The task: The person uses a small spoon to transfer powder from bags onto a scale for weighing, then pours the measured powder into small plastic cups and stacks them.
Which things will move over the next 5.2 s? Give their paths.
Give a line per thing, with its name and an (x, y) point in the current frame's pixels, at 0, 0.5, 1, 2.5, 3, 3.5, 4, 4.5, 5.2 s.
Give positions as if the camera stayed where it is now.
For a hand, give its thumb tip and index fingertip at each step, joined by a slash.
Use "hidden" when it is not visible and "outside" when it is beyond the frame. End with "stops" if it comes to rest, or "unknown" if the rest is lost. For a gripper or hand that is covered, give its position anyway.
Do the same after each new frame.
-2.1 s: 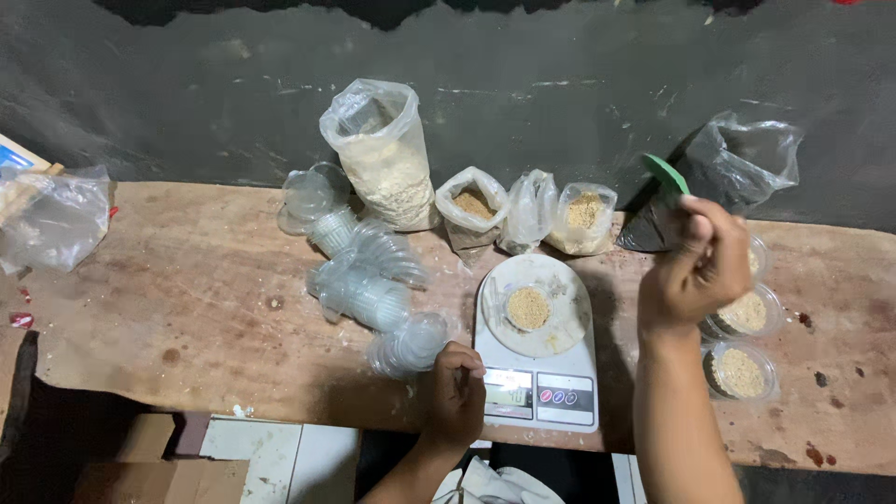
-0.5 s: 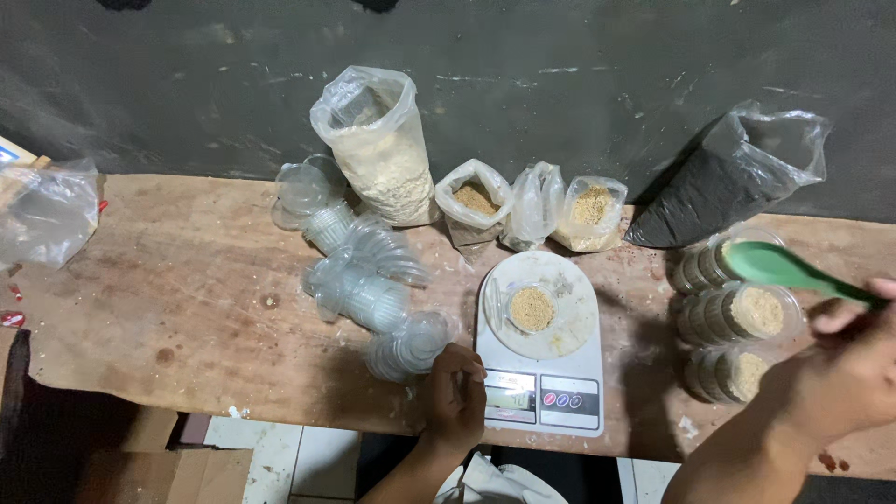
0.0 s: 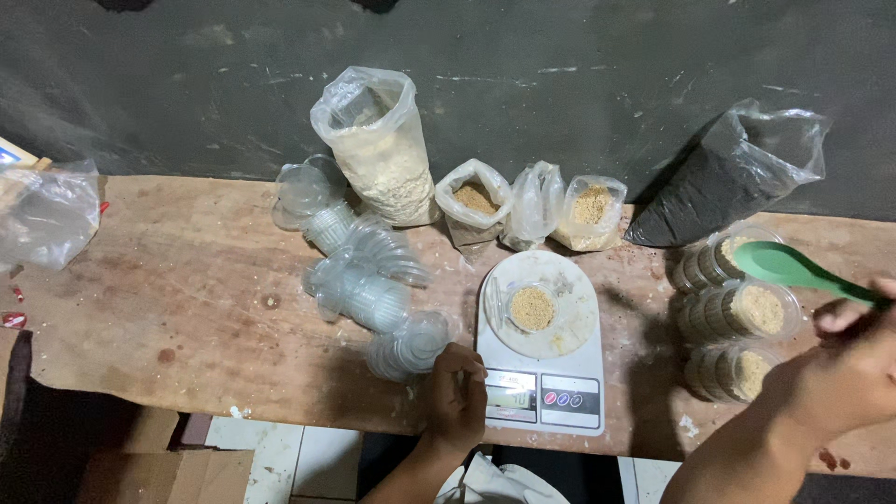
green plastic spoon: (801, 273) (604, 207) stops
small clear lidded plastic cup: (531, 308) (531, 308) (531, 312) (532, 342) (539, 349) (553, 352) (814, 398) (760, 369) (781, 381)
left hand: (474, 370)/(477, 374) (487, 370)/(487, 367) (488, 372)/(483, 335) (528, 339)/(536, 320) (532, 344)/(544, 330) (541, 358)/(545, 329) (479, 365)/(481, 330) (474, 364)/(477, 347) (352, 363)/(341, 336)
right hand: (867, 314)/(863, 287) (631, 193)/(621, 188) (502, 313)/(534, 262) (554, 335)/(556, 325) (545, 339)/(547, 338) (561, 345)/(559, 338) (866, 393)/(851, 389) (817, 370)/(801, 369) (631, 359)/(626, 342)

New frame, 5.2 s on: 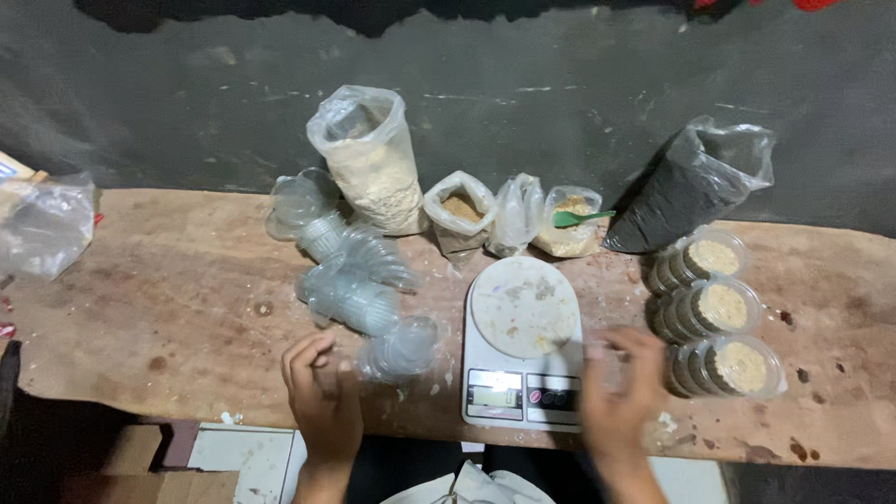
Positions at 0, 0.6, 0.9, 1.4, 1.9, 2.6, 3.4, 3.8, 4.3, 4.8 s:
small clear lidded plastic cup: hidden hidden hidden hidden hidden (405, 328) (539, 277) (540, 300) (530, 323) (514, 317)
stack of empty clear plastic cups: (363, 305) (376, 308) (373, 308) (373, 318) (376, 324) (377, 325) (377, 322) (379, 324) (378, 323) (375, 313)
left hand: (343, 363)/(332, 338) (375, 345)/(380, 302) (386, 355)/(384, 299) (393, 360)/(391, 302) (399, 350)/(391, 306) (398, 344)/(384, 306) (394, 338)/(391, 314) (395, 338)/(384, 310) (421, 346)/(411, 323) (465, 326)/(462, 328)
right hand: (605, 352)/(600, 336) (378, 339)/(385, 332) (384, 338)/(391, 346) (394, 340)/(393, 335) (403, 342)/(406, 352) (412, 335)/(408, 335) (562, 278)/(561, 290) (538, 311)/(544, 308) (536, 349)/(534, 346) (534, 370)/(520, 369)

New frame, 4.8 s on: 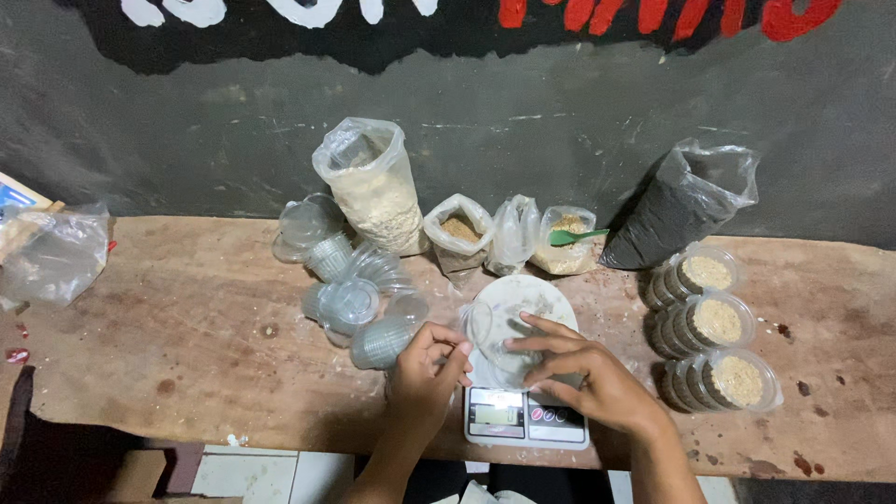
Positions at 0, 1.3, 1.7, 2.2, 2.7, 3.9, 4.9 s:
green plastic spoon: (574, 237) (564, 241) (575, 236) (588, 237) (579, 271) (570, 277) (578, 246)
left hand: (465, 345)/(463, 348) (479, 343)/(470, 348) (478, 344)/(469, 348) (480, 341)/(471, 344) (487, 339)/(477, 344) (494, 343)/(479, 338) (454, 414)/(454, 415)
right hand: (533, 389)/(519, 388) (575, 226)/(559, 233) (594, 224)/(578, 225) (625, 231)/(607, 228) (619, 266)/(597, 268) (596, 275)/(580, 273) (599, 235)/(580, 234)

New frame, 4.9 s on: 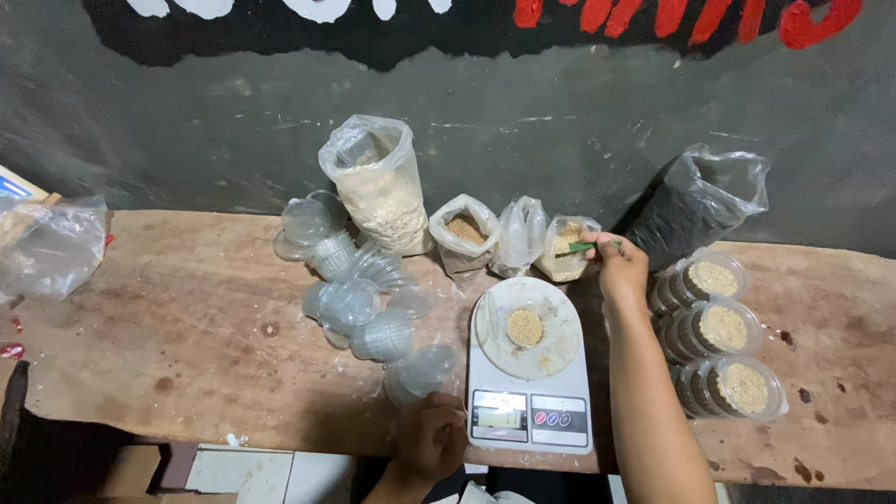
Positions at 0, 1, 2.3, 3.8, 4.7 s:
green plastic spoon: (584, 248) (601, 244) (552, 321) (587, 247) (562, 311)
right hand: (605, 237)/(586, 236) (637, 243)/(619, 239) (579, 322)/(564, 320) (617, 244)/(600, 239) (599, 304)/(582, 311)

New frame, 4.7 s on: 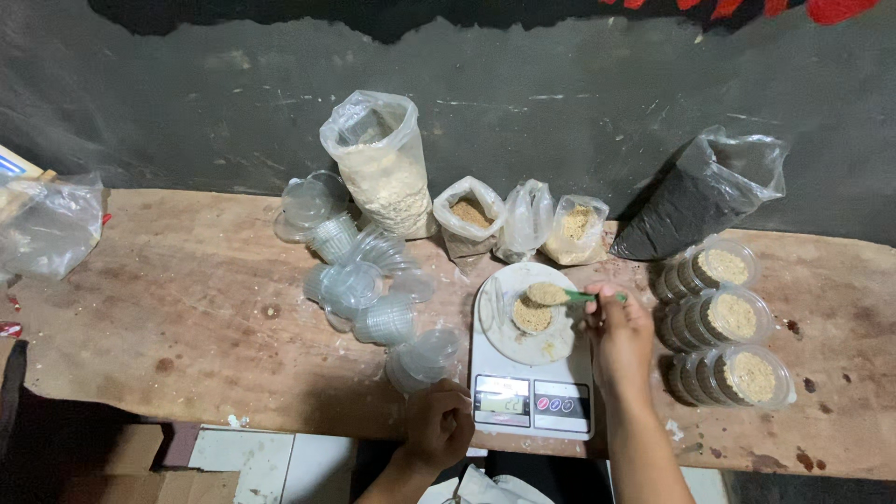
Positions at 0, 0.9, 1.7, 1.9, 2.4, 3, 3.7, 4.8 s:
green plastic spoon: (568, 295) (559, 309) (559, 309) (587, 278) (591, 253) (595, 232) (585, 278) (591, 306)
right hand: (606, 290)/(589, 296) (584, 318)/(568, 316) (581, 317)/(570, 316) (615, 290)/(601, 290) (579, 235)/(570, 240) (627, 228)/(610, 225) (624, 272)/(606, 275) (630, 313)/(610, 310)

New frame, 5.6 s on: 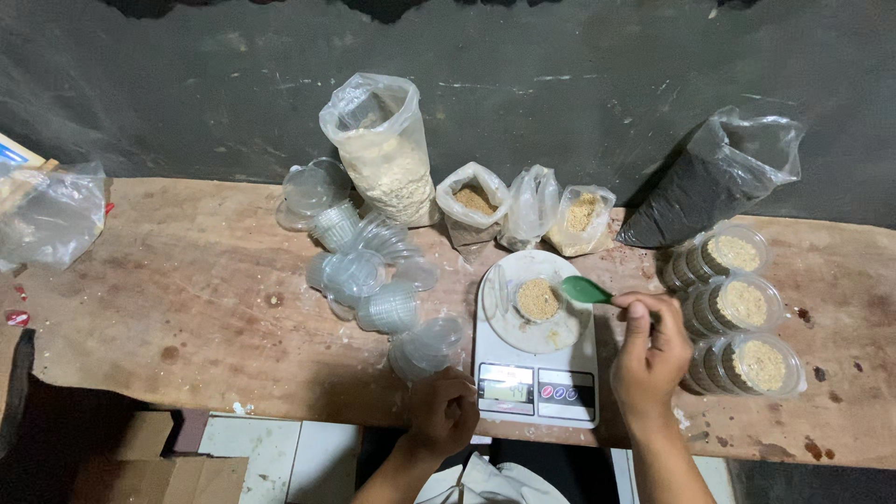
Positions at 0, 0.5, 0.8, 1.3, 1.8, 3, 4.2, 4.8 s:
green plastic spoon: (598, 294) (561, 307) (569, 300) (606, 216) (633, 242) (601, 280) (562, 300) (570, 296)
right hand: (636, 304)/(618, 302) (593, 305)/(576, 306) (608, 294)/(590, 297) (637, 219)/(622, 215) (665, 260)/(647, 254) (643, 279)/(627, 280) (583, 306)/(574, 305) (610, 288)/(594, 289)

